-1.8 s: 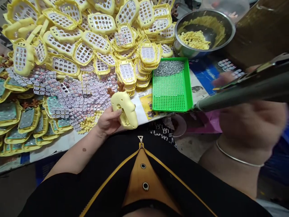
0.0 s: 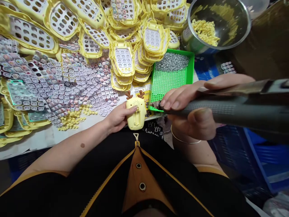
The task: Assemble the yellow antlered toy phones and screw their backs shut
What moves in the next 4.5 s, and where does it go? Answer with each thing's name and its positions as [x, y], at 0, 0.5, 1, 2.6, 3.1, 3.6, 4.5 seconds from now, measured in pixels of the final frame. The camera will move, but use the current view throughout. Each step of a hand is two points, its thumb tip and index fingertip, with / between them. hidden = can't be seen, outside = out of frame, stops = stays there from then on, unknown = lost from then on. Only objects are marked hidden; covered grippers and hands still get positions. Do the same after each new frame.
grey electric screwdriver: hidden [219, 97] hidden [214, 104] [214, 105] [226, 124] [237, 80]
left hand: [140, 107]/[141, 103] [141, 107]/[143, 104] [143, 110]/[144, 104] [141, 119]/[142, 109] [140, 121]/[142, 110] [142, 115]/[143, 108] [140, 106]/[139, 99]

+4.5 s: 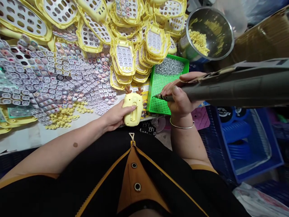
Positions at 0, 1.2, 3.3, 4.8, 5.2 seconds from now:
yellow antlered toy phone: [133, 108] [132, 109] [133, 110] [134, 126] [123, 133]
grey electric screwdriver: [226, 87] [220, 146] [207, 139] [196, 118] [196, 118]
left hand: [139, 106]/[137, 99] [138, 108]/[137, 98] [138, 108]/[137, 100] [134, 138]/[131, 123] [120, 144]/[119, 128]
right hand: [172, 90]/[183, 78] [178, 154]/[188, 141] [166, 154]/[153, 134] [171, 131]/[181, 120] [135, 136]/[140, 129]

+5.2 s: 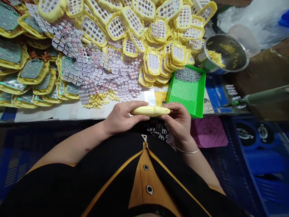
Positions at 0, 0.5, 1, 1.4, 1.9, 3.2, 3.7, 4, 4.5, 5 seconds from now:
yellow antlered toy phone: [150, 111] [142, 107] [143, 102] [126, 94] [124, 96] [120, 102] [118, 104] [118, 105] [115, 106] [109, 105]
left hand: [148, 117]/[147, 106] [142, 115]/[140, 91] [138, 106]/[138, 96] [120, 83]/[132, 81] [122, 82]/[133, 91] [116, 101]/[119, 93] [110, 103]/[122, 97] [111, 103]/[119, 100] [107, 110]/[109, 102] [109, 113]/[105, 103]
right hand: [159, 116]/[165, 109] [152, 113]/[156, 107] [152, 110]/[167, 93] [128, 106]/[130, 94] [131, 108]/[134, 92] [128, 113]/[126, 104] [122, 115]/[121, 103] [122, 115]/[120, 105] [119, 116]/[116, 106] [118, 115]/[107, 110]

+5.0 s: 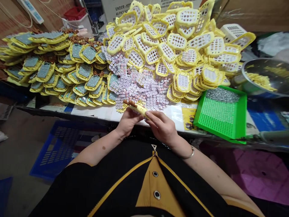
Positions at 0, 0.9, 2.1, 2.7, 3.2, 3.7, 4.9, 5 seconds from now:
yellow antlered toy phone: [141, 110] [90, 153] hidden hidden hidden hidden hidden hidden
antlered yellow back shell with circuit board: hidden hidden [130, 96] [150, 104] [146, 97] [144, 97] [148, 105] [149, 105]
yellow front shell with keypad: [182, 82] [182, 82] [182, 82] [182, 82] [182, 81] [181, 82] [163, 111] [164, 110]
left hand: [144, 115]/[139, 108] [79, 120]/[75, 119] [125, 109]/[119, 107] [143, 91]/[158, 102] [135, 87]/[154, 95] [130, 88]/[153, 93] [134, 94]/[156, 105] [138, 94]/[157, 105]
right hand: [148, 120]/[144, 112] [138, 125]/[134, 122] [135, 101]/[135, 100] [163, 100]/[161, 101] [186, 92]/[181, 94] [186, 95]/[182, 96] [178, 109]/[154, 104] [177, 111]/[157, 103]

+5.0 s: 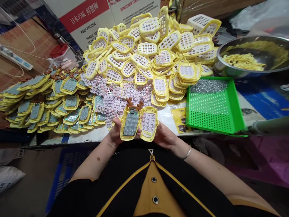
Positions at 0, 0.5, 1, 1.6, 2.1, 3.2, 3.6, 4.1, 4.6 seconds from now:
antlered yellow back shell with circuit board: [131, 124] [137, 117] [142, 117] [142, 128] [141, 126] [144, 120] [142, 128] [148, 132] [146, 129]
yellow front shell with keypad: [149, 124] [143, 119] [147, 119] [150, 127] [146, 124] [145, 116] [143, 125] [148, 128] [146, 125]
left hand: [113, 119]/[141, 119] [150, 126]/[140, 110] [151, 123]/[145, 110] [146, 126]/[148, 115] [144, 123]/[143, 117] [148, 122]/[145, 114] [148, 131]/[148, 122] [153, 134]/[155, 126] [142, 132]/[147, 124]
right hand: [157, 126]/[141, 117] [141, 125]/[138, 111] [145, 126]/[141, 112] [149, 134]/[139, 123] [143, 130]/[141, 129] [150, 124]/[147, 117] [150, 123]/[151, 124] [150, 125]/[151, 127] [142, 128]/[148, 125]

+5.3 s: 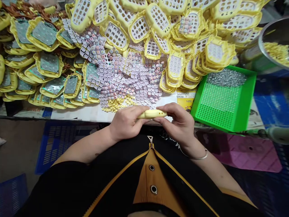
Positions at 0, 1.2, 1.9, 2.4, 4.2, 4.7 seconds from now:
grey electric screwdriver: [279, 134] [279, 134] [279, 134] [279, 134] [279, 134] outside
antlered yellow back shell with circuit board: [151, 115] [155, 116] [161, 112] [154, 106] [171, 108] [182, 113]
yellow front shell with keypad: [151, 112] [155, 112] [161, 108] [155, 100] [177, 107] [189, 114]
left hand: [148, 119]/[152, 110] [153, 119]/[157, 112] [157, 116]/[162, 106] [143, 105]/[141, 100] [181, 102]/[176, 97] [194, 109]/[190, 106]
right hand: [155, 118]/[158, 110] [159, 119]/[158, 111] [164, 117]/[164, 108] [166, 115]/[181, 91] unknown

